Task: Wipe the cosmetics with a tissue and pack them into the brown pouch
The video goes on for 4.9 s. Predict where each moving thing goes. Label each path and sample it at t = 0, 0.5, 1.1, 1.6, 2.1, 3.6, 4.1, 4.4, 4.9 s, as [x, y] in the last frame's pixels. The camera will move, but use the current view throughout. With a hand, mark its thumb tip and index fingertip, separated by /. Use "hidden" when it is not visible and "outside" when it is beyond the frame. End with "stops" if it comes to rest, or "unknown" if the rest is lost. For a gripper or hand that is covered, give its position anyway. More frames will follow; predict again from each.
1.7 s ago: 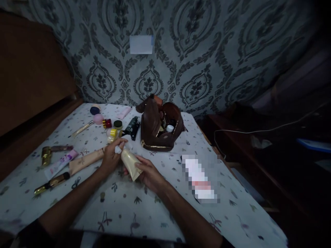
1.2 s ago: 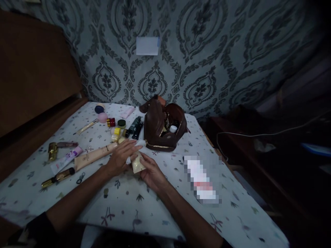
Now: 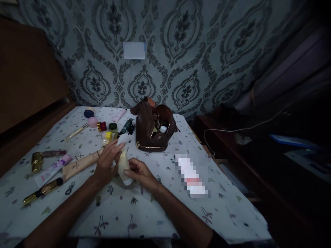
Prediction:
cream-yellow tube with white cap: [124, 167] [127, 150] [184, 139] [176, 117] [161, 127] [158, 132] [157, 130] stops
white tissue: [122, 141] [131, 178] [158, 142] hidden hidden hidden hidden hidden hidden
left hand: [120, 155]/[126, 144] [134, 168]/[143, 164] [158, 140]/[162, 130] [153, 144]/[159, 141] [153, 142]/[160, 140] [149, 142]/[157, 139] [140, 143]/[152, 138] stops
right hand: [124, 172]/[124, 167] [128, 168]/[125, 165] [183, 142]/[180, 134] [171, 121]/[174, 117] [160, 127]/[161, 127] [160, 136]/[158, 133] [157, 133]/[160, 133] [156, 130]/[159, 130] [161, 130]/[157, 128]

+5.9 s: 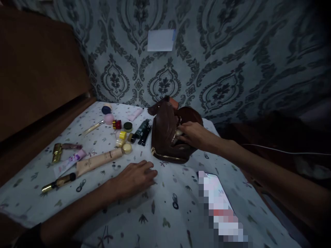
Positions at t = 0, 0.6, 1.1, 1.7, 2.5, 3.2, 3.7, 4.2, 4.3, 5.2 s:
white tissue: hidden hidden hidden hidden [139, 165] [128, 171] [142, 170] [140, 169] [137, 170] [144, 176]
pink and white floral tube: [70, 162] [70, 162] hidden hidden [138, 167] [141, 161] [135, 175] [132, 172] [130, 173] [134, 177]
left hand: [152, 180]/[153, 176] [121, 184]/[130, 179] [75, 160]/[83, 150] [90, 153]/[90, 145] [136, 165]/[141, 165] [136, 170]/[130, 175] [139, 182]/[144, 161] [137, 179]/[141, 160] [135, 176]/[139, 161] [139, 186]/[149, 168]
right hand: [178, 136]/[179, 134] [182, 131]/[181, 126] [128, 190]/[121, 189] [107, 198]/[108, 176] [130, 181]/[136, 165] [149, 167]/[150, 158] [145, 170]/[145, 164] [149, 168]/[144, 160] [148, 169]/[144, 163] [147, 170]/[149, 165]

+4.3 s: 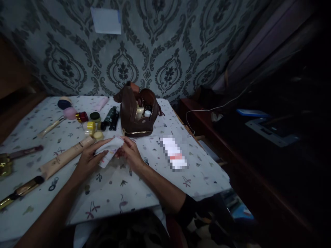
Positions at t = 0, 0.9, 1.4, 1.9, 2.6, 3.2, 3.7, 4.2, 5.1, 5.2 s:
white tissue: [111, 146] [116, 147] [112, 149] [114, 150] [93, 147] [100, 135] [96, 132] [98, 140] [141, 130] [140, 130]
pink and white floral tube: [109, 158] [108, 160] [108, 161] [113, 151] [107, 149] [108, 147] [107, 146] [104, 145] [156, 102] [155, 102]
left hand: [109, 150]/[111, 140] [114, 157]/[119, 140] [107, 150]/[114, 144] [111, 152]/[119, 148] [99, 141]/[102, 138] [104, 146]/[106, 131] [100, 146]/[107, 132] [93, 142]/[86, 127] [139, 130]/[141, 122] [138, 131]/[141, 124]
right hand: [119, 141]/[116, 140] [119, 143]/[121, 140] [116, 140]/[117, 137] [121, 135]/[124, 140] [119, 139]/[118, 137] [112, 145]/[115, 141] [112, 146]/[114, 141] [110, 148]/[111, 143] [166, 105]/[170, 100] [164, 104]/[168, 100]

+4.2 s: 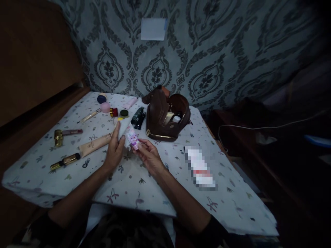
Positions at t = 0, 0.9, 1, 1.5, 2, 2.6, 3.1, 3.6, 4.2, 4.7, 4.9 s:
white tissue: [127, 135] [168, 135] [167, 135] hidden hidden hidden [164, 137] [165, 135] [163, 135] stops
pink and white floral tube: [133, 141] [195, 110] [194, 110] [190, 107] [185, 109] [175, 119] [175, 117] stops
left hand: [124, 136]/[120, 121] [167, 134]/[169, 126] [165, 135]/[169, 128] [159, 138]/[167, 130] [158, 138]/[166, 130] [158, 138]/[166, 130] [157, 138]/[166, 130] [157, 135]/[165, 128] [161, 129]/[160, 123] stops
right hand: [138, 145]/[138, 140] [206, 113]/[210, 109] [203, 113]/[208, 109] [195, 109]/[192, 106] [189, 108]/[184, 106] [174, 122]/[175, 121] [172, 108]/[168, 107] [177, 115]/[173, 115] [180, 115]/[175, 116] [176, 114]/[172, 113] [169, 117]/[168, 114]

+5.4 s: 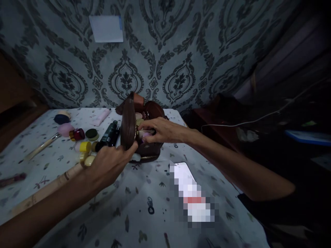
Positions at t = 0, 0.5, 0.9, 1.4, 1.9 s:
left hand: [116, 158]/[135, 143] [120, 162]/[133, 145] [117, 168]/[137, 149] [111, 186]/[123, 165] [105, 193]/[112, 178]
right hand: [146, 139]/[141, 135] [151, 136]/[143, 137] [143, 137]/[143, 141] [141, 137]/[135, 131] [144, 131]/[144, 136]

